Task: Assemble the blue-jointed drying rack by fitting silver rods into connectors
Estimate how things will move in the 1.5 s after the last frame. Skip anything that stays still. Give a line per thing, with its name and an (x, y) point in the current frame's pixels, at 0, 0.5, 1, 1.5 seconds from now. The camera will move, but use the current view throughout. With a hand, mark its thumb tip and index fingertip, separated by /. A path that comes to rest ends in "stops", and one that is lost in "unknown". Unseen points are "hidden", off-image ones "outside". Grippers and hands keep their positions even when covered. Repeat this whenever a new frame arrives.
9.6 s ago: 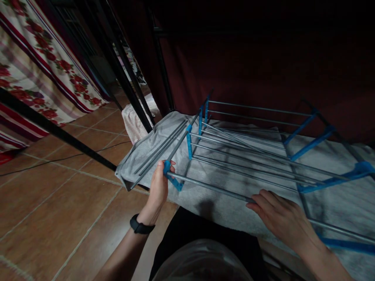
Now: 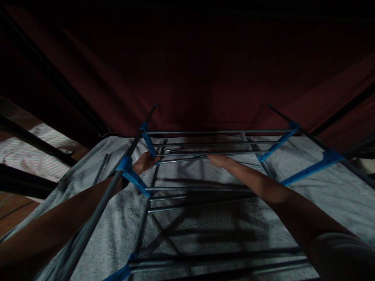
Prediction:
thin silver metal rod: (208, 158) (209, 161) (215, 160) (216, 170)
left hand: (163, 159)/(157, 160) (163, 159)/(156, 160) (163, 160)/(157, 159) (154, 168)/(153, 165)
right hand: (211, 159)/(204, 155) (210, 164)/(208, 165) (216, 163)/(212, 164) (210, 172)/(210, 174)

